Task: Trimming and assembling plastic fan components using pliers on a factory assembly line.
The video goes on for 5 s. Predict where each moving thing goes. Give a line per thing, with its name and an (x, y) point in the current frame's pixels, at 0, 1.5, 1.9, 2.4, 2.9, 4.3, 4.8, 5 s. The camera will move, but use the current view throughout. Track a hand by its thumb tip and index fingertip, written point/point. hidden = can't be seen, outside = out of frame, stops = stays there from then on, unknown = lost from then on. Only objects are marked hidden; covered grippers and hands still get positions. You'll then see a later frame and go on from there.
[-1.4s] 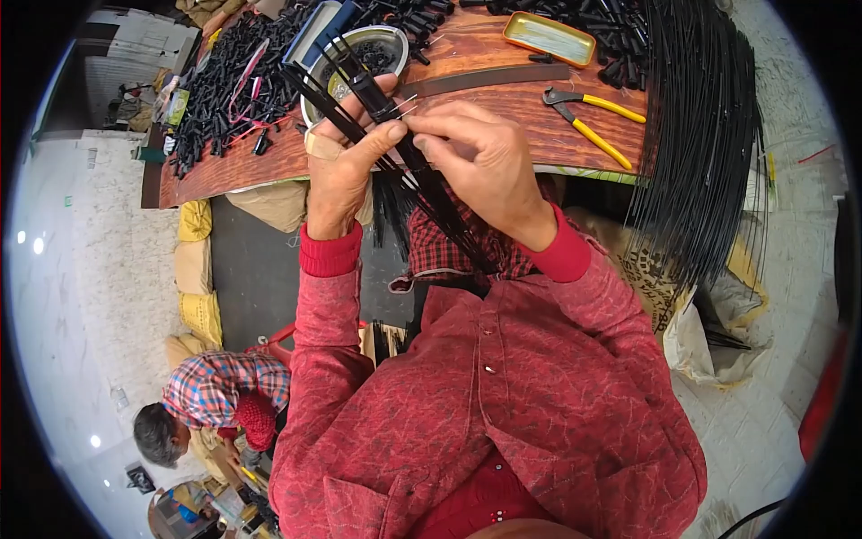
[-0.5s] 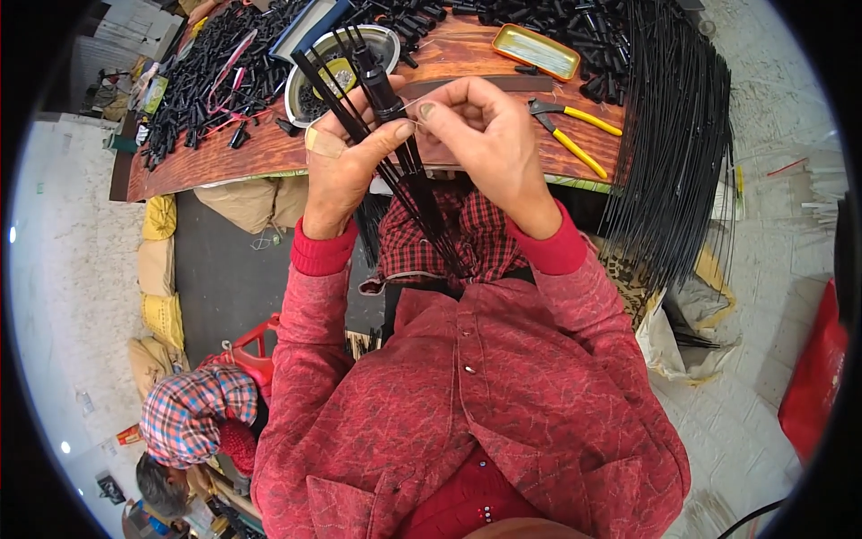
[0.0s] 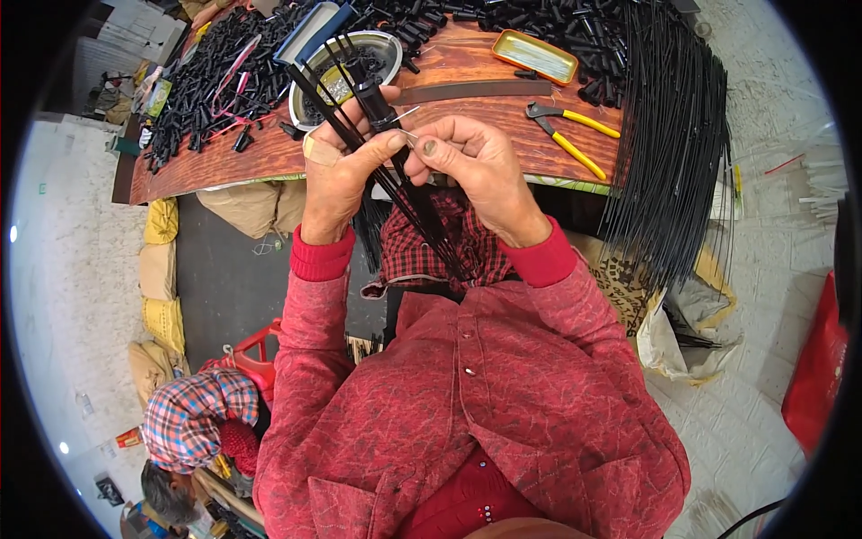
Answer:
black rib assembly with plastic hub: (388, 154) (393, 153) (386, 158) (389, 159) (417, 152) (393, 154) stops
yellow-handled pliers: (567, 129) (567, 129) (563, 129) (564, 118) (510, 139) (466, 157) (470, 150) (496, 125)
left hand: (402, 134)/(391, 93) (401, 128)/(395, 92) (397, 138)/(391, 96) (406, 145)/(398, 99) (439, 135)/(430, 95) (412, 133)/(406, 108) stops
right hand: (427, 141)/(415, 145) (524, 122)/(537, 108) (562, 144)/(578, 128) (566, 132)/(577, 127) (508, 156)/(521, 174) (461, 173)/(487, 169) (471, 177)/(493, 163) (485, 143)/(481, 124)

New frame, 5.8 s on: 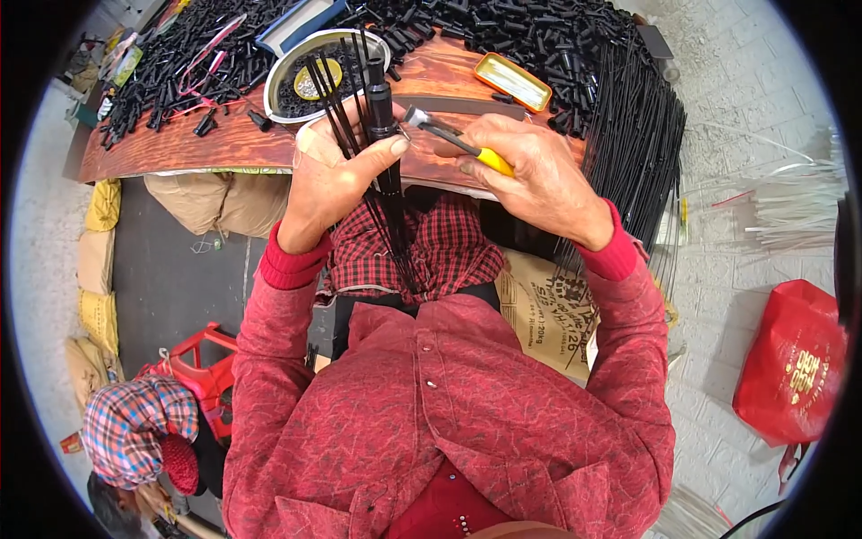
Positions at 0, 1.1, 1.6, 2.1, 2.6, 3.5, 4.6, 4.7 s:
yellow-handled pliers: (471, 150) (474, 145) (476, 145) (478, 157) (468, 193) (449, 171) (482, 168) (481, 170)
left hand: (402, 140)/(398, 114) (404, 144)/(400, 119) (403, 147)/(403, 116) (402, 161)/(406, 119) (400, 168)/(406, 127) (382, 155)/(385, 123) (400, 158)/(408, 122) (400, 159)/(408, 121)
right hand: (474, 164)/(466, 146) (493, 167)/(485, 143) (464, 174)/(497, 149) (462, 163)/(504, 195) (470, 152)/(510, 203) (448, 213)/(458, 185) (508, 201)/(510, 186) (507, 205)/(509, 204)

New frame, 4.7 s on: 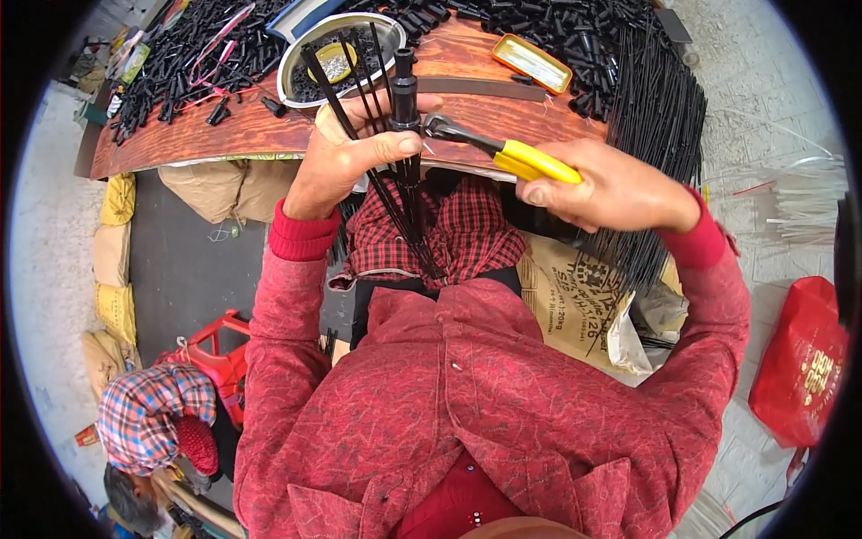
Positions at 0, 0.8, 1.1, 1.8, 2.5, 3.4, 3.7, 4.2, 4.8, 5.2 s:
black rib assembly with plastic hub: (396, 154) (382, 153) (381, 154) (370, 153) (371, 141) (411, 147) (409, 152) (387, 140) (396, 143) (398, 146)
yellow-handled pliers: (502, 152) (474, 169) (468, 175) (470, 108) (426, 98) (464, 87) (476, 86) (499, 148) stops
left hand: (418, 140)/(426, 102) (395, 148)/(409, 104) (389, 150)/(401, 104) (381, 156)/(393, 100) (386, 146)/(387, 92) (423, 131)/(431, 118) (436, 138)/(441, 97) (407, 114)/(416, 75) (419, 133)/(431, 103) (424, 133)/(435, 117)
right hand: (529, 188)/(531, 188) (490, 189)/(496, 232) (482, 195)/(494, 238) (449, 170)/(446, 174) (406, 155)/(404, 141) (448, 137)/(441, 139) (461, 136)/(456, 151) (503, 182)/(488, 171) (519, 183)/(496, 161) (520, 176)/(505, 151)

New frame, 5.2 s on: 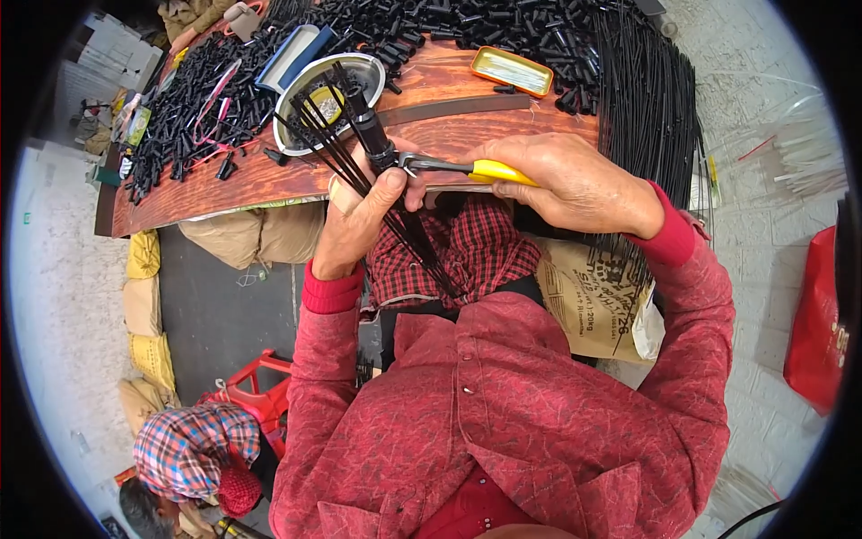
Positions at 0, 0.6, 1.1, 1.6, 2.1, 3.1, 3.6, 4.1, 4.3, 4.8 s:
black rib assembly with plastic hub: (381, 183) (381, 192) (385, 196) (386, 186) (373, 200) (388, 193) (385, 190) (381, 180) (380, 178) (388, 153)
yellow-handled pliers: (475, 170) (473, 204) (489, 204) (484, 167) (463, 224) (491, 211) (479, 207) (475, 188) (478, 184) (485, 153)
left hand: (401, 167)/(412, 149) (403, 179)/(411, 151) (411, 193)/(429, 159) (411, 175)/(418, 142) (379, 196)/(406, 160) (405, 186)/(426, 148) (399, 178)/(422, 145) (366, 151)/(416, 130) (358, 148)/(416, 132) (367, 123)/(411, 107)
right hand: (502, 190)/(483, 168) (502, 221)/(482, 242) (511, 179)/(519, 265) (506, 188)/(504, 179) (492, 190)/(474, 280) (514, 175)/(491, 263) (506, 183)/(502, 264) (492, 204)/(482, 211) (498, 200)/(483, 205) (505, 171)/(496, 179)

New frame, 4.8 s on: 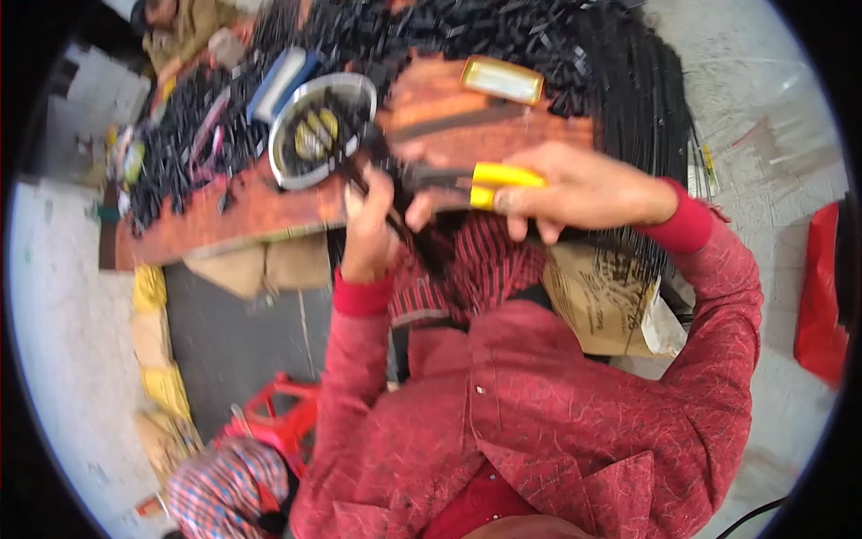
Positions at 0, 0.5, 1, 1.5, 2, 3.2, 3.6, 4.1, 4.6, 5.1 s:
black rib assembly with plastic hub: (389, 191) (373, 224) (471, 165) (495, 200) (405, 247) (329, 234) (350, 234) (372, 226) (372, 213) (379, 202)
yellow-handled pliers: (480, 185) (440, 264) (522, 274) (544, 273) (528, 353) hidden hidden hidden hidden (446, 180)
left hand: (367, 165)/(406, 145) (345, 185)/(374, 166) (473, 133)/(477, 128) (486, 155)/(503, 161) (390, 231)/(404, 185) (301, 223)/(323, 188) (320, 220)/(344, 181) (345, 210)/(371, 168) (344, 194)/(367, 159) (360, 170)/(377, 151)
right hand: (499, 201)/(492, 207) (476, 295)/(431, 294) (527, 294)/(507, 288) (552, 288)/(527, 283) (549, 388)/(503, 363) (181, 477)/(187, 483) outside outside outside (446, 190)/(428, 208)

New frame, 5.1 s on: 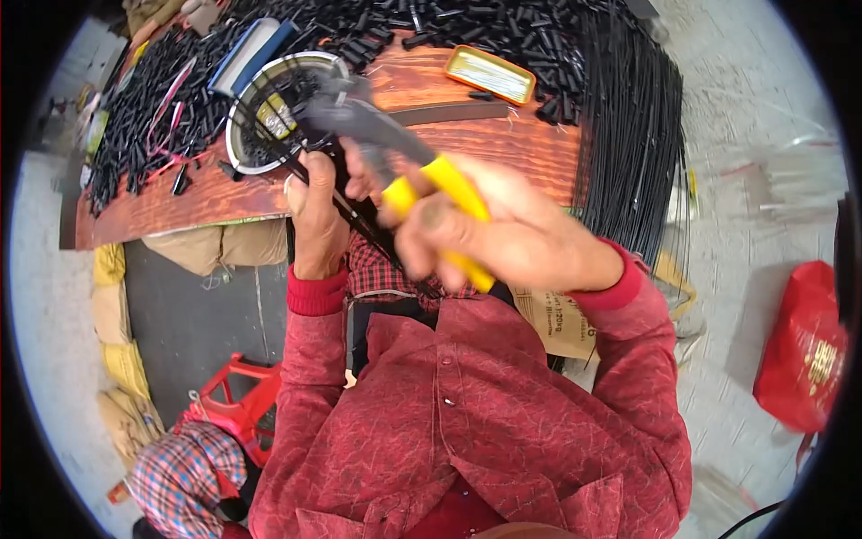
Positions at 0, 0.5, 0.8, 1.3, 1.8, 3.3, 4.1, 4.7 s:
black rib assembly with plastic hub: (337, 189) (332, 190) (339, 198) (361, 225) (335, 215) (302, 224) (310, 219) (286, 236)
yellow-handled pliers: (420, 183) (429, 191) (434, 196) (466, 216) (440, 202) (386, 202) (386, 201) (346, 223)
left hand: (317, 150)/(340, 127) (315, 159)/(350, 128) (330, 172)/(359, 133) (369, 208)/(382, 164) (316, 193)/(353, 147) (275, 211)/(315, 168) (279, 202)/(322, 167) (254, 225)/(289, 192)
right hand: (420, 203)/(393, 213) (435, 211)/(442, 215) (445, 218)/(448, 222) (490, 244)/(503, 243) (445, 225)/(449, 231) (394, 224)/(400, 226) (392, 221)/(398, 223) (348, 241)/(355, 248)

